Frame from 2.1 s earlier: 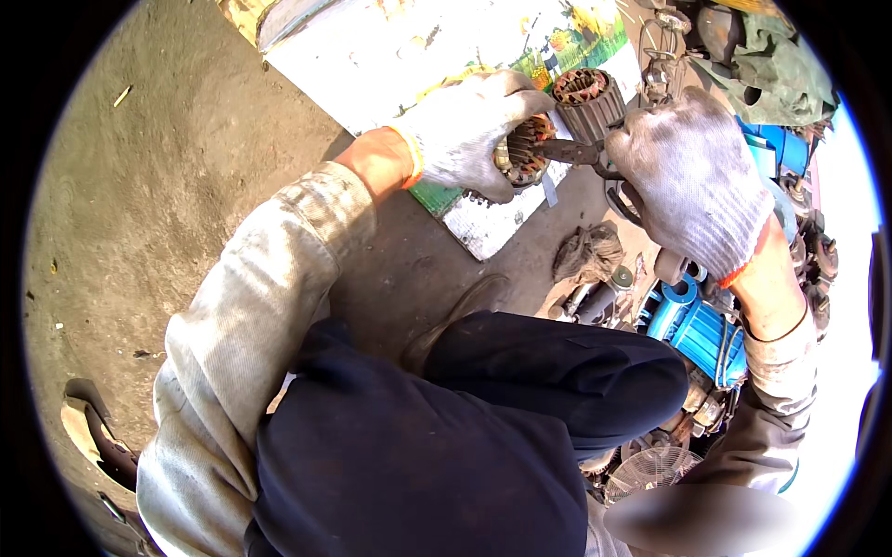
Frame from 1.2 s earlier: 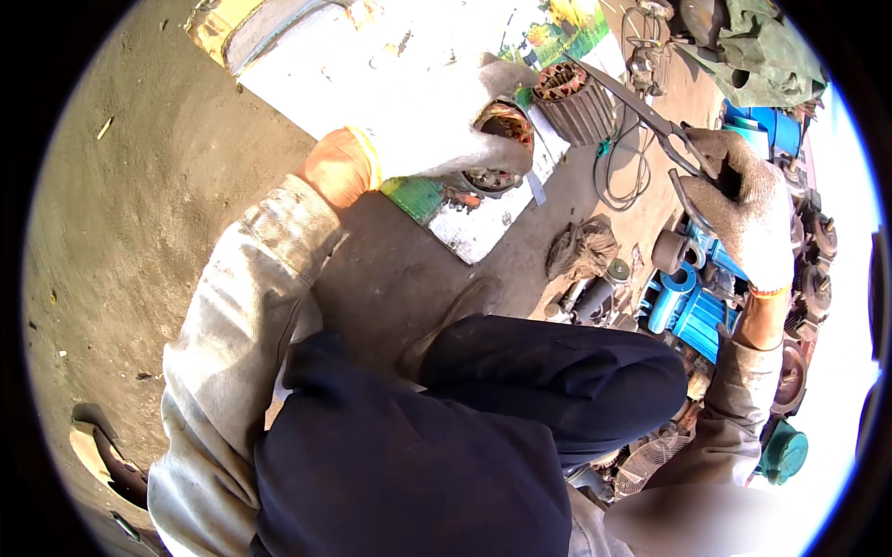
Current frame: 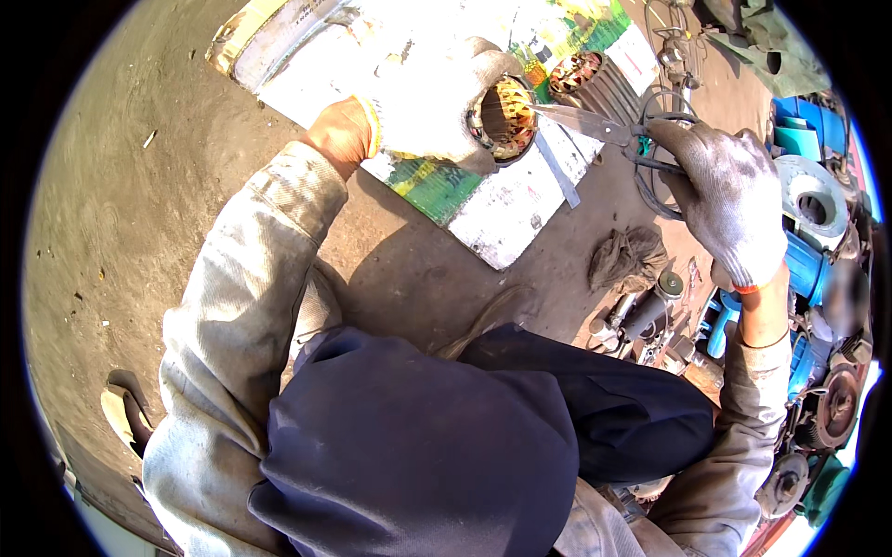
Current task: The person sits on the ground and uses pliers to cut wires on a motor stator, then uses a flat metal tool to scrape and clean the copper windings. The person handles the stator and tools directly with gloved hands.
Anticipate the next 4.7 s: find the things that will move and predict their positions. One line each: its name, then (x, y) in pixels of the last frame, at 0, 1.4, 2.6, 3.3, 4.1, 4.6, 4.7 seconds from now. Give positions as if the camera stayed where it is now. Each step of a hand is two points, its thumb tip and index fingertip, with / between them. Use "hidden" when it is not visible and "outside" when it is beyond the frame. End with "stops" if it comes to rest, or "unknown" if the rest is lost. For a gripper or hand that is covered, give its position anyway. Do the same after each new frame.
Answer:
gray-green motor stator with terminal box: (495, 118) (523, 136) stops
large metal scissors: (624, 136) (600, 124) (598, 122) (607, 122) (595, 122) (590, 117) (584, 114)
left hand: (489, 154)/(513, 68) (513, 159)/(537, 80) (512, 153)/(538, 76) stops
right hand: (676, 170)/(659, 128) (667, 146)/(625, 103) (655, 142)/(620, 100) (668, 141)/(640, 104) (661, 150)/(620, 98) (646, 130)/(630, 99) (637, 118)/(627, 98)

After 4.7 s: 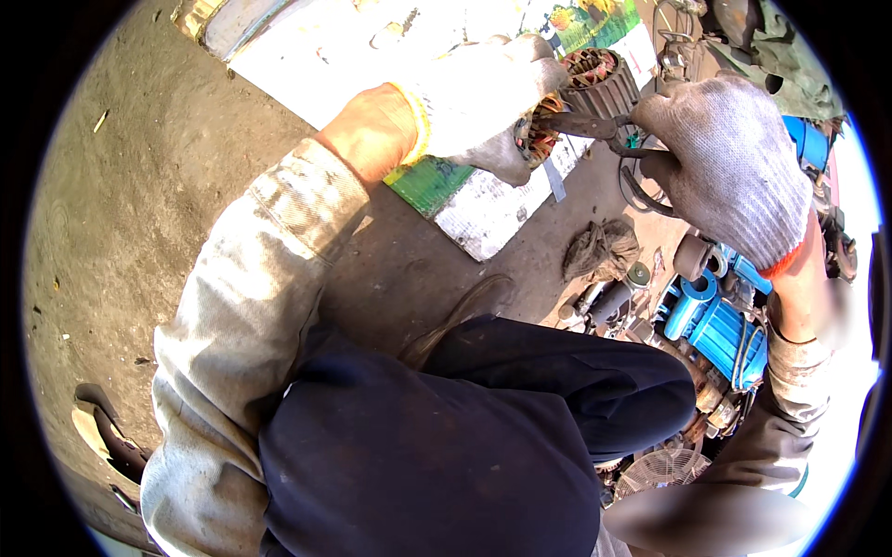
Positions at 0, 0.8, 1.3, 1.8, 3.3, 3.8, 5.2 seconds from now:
gray-green motor stator with terminal box: (535, 132) (526, 132) (503, 119) (490, 106) (473, 112) stops
large metal scissors: (610, 130) (642, 132) (656, 143) (648, 147) (616, 220) (514, 239) (510, 234)
left hand: (517, 149)/(557, 71) (510, 150)/(553, 65) (491, 150)/(538, 62) (484, 167)/(510, 91) (565, 320)/(568, 249) (500, 247)/(513, 235) (494, 235)/(519, 220)
right hand: (664, 147)/(660, 125) (695, 170)/(686, 126) (683, 200)/(693, 159) (671, 201)/(678, 162) (644, 263)/(631, 222) (576, 156)/(543, 122) (552, 237)/(536, 200)

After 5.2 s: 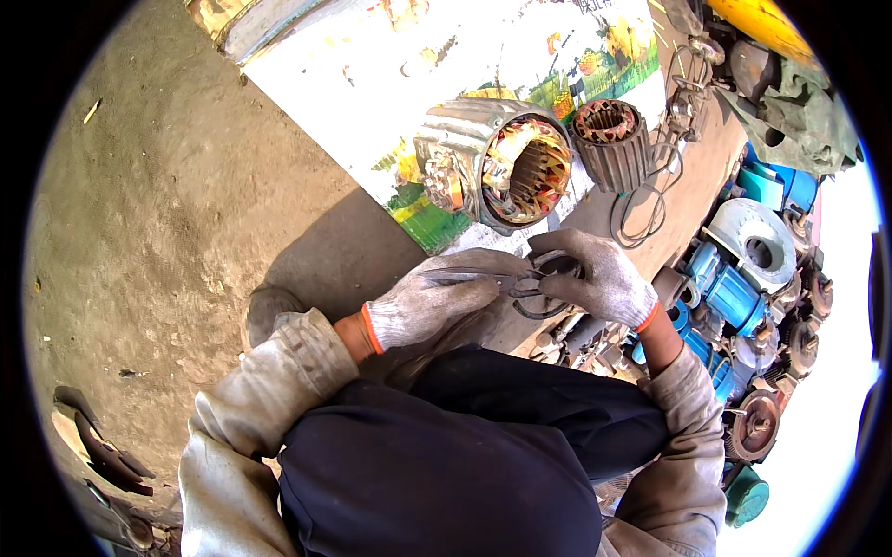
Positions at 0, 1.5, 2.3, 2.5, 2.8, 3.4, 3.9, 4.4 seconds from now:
gray-green motor stator with terminal box: (495, 163) (495, 163) (493, 186) (498, 182) (500, 173) (504, 160) (500, 154) (503, 147)
large metal scissors: (510, 281) (542, 281) (512, 252) stops
left hand: (499, 288)/(521, 269) (457, 211)/(449, 180) (489, 254)/(475, 162) (497, 243)/(483, 164) (496, 236)/(483, 151) (497, 219)/(485, 124) (496, 215)/(472, 109) (499, 206)/(476, 98)
right hand: (549, 286)/(537, 248) (583, 292)/(568, 274) (533, 217)/(538, 126) (534, 214)/(544, 120) (529, 201)/(541, 109) (534, 193)/(547, 99) stops

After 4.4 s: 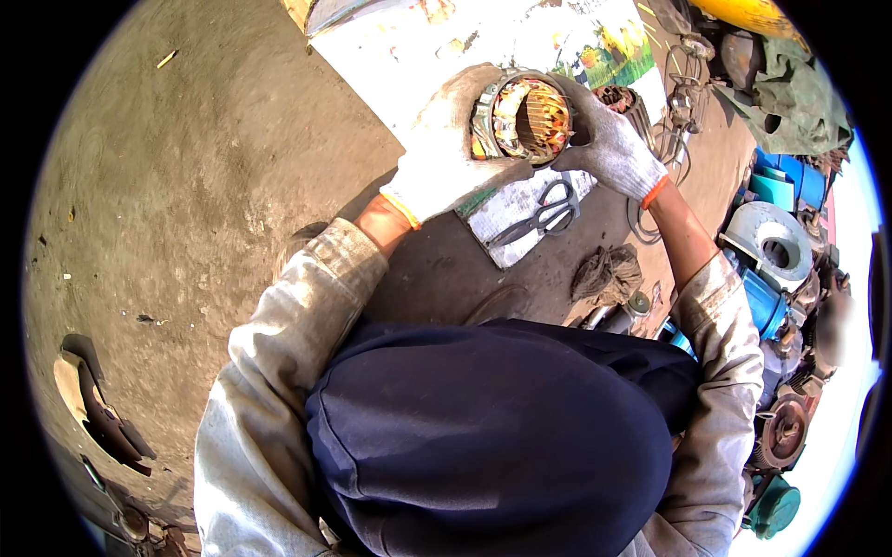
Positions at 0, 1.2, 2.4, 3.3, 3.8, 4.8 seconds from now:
gray-green motor stator with terminal box: (521, 117) (491, 107) (486, 107) (492, 126) (488, 130) (494, 8)
left hand: (521, 164)/(496, 69) (470, 150)/(454, 58) (449, 154)/(426, 61) (404, 183)/(410, 71) (432, 185)/(436, 71) outside
right hand: (554, 159)/(552, 80) (522, 156)/(529, 72) (498, 158)/(522, 71) (490, 183)/(519, 101) (482, 183)/(511, 112) outside

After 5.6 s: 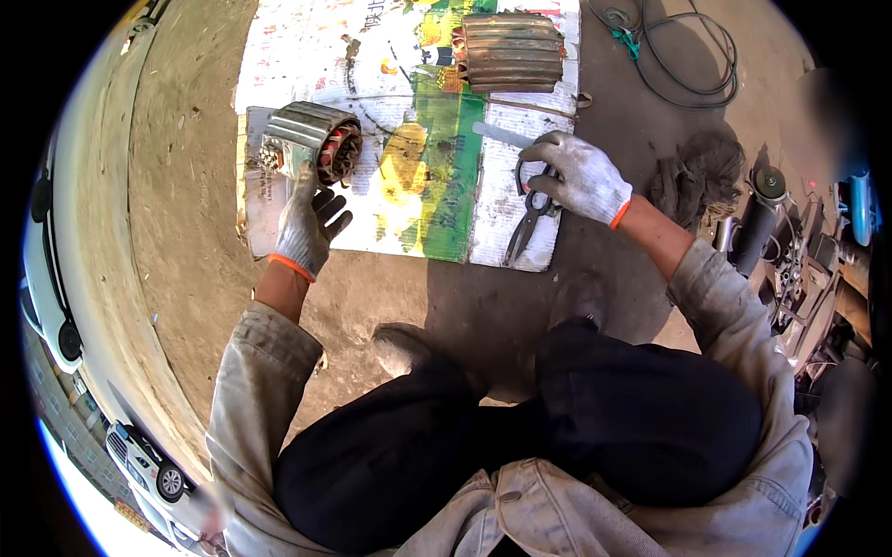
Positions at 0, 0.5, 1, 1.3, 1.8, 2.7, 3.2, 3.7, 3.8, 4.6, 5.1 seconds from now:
brown ribbed motor stator: (509, 53) (509, 53) (509, 53) (509, 53) (495, 58) (461, 128) (499, 160) (501, 170) stops
large metal scissors: (532, 213) (553, 250) (644, 231) stops
flat metal blade: (506, 136) (506, 136) (506, 136) (522, 138) (576, 215) (616, 133) (600, 94) (601, 117) (602, 120) (628, 146) (592, 162)
left hand: (305, 165)/(323, 177) (423, 264)/(411, 215) (589, 317)/(597, 291) (568, 176)/(573, 154) (464, 17)/(434, 19) (442, 123)/(430, 117) (531, 208)/(516, 178) (631, 295)/(632, 269) (625, 319)/(625, 301) (627, 317)/(619, 292) (610, 210)/(605, 211)
right hand: (532, 184)/(522, 164) (568, 229)/(561, 225) (642, 206)/(645, 188) (550, 160)/(545, 141) (578, 221)/(572, 206) (612, 158)/(606, 153) (608, 117)/(594, 84) (621, 150)/(600, 113) (621, 152)/(602, 113) (652, 162)/(628, 130) (636, 188)/(617, 160)

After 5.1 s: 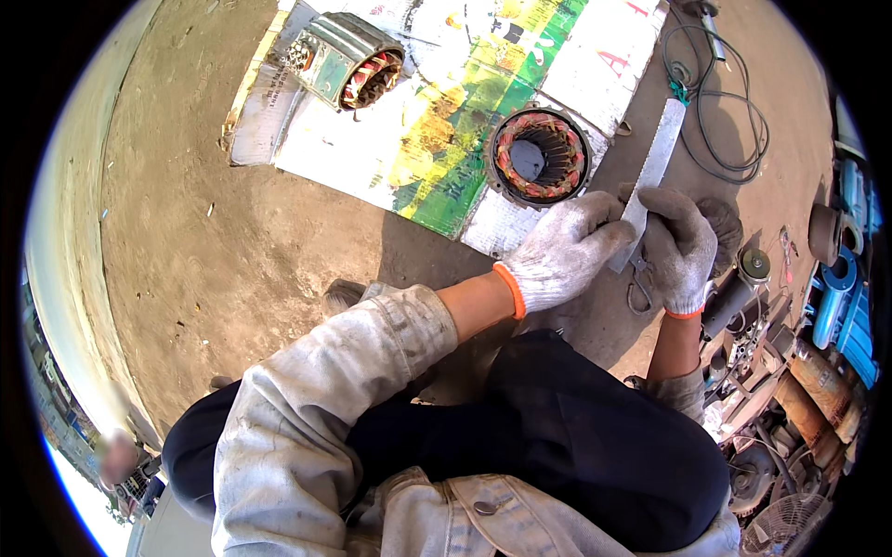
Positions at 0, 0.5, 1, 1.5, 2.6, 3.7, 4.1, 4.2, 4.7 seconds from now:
brown ribbed motor stator: (538, 157) (538, 157) (538, 157) (545, 164) (546, 160) (539, 160) (540, 159) (545, 162) (521, 152)
flat metal blade: (649, 181) (635, 163) (605, 104) (591, 97) (548, 73) (515, 75) (508, 77) (508, 95) (590, 174)
left hand: (634, 234)/(624, 233) (582, 239)/(575, 230) (555, 206)/(496, 167) (547, 190)/(486, 150) (561, 195)/(496, 149) (556, 190)/(487, 146) (556, 191)/(491, 146) (557, 194)/(496, 148) (529, 228)/(493, 188)
right hand: (655, 223)/(649, 193) (601, 215)/(598, 203) (611, 94)/(607, 91) (581, 87)/(575, 83) (530, 85)/(527, 82) (502, 102)/(504, 99) (500, 113)/(490, 109) (502, 122)/(503, 113) (568, 197)/(573, 170)

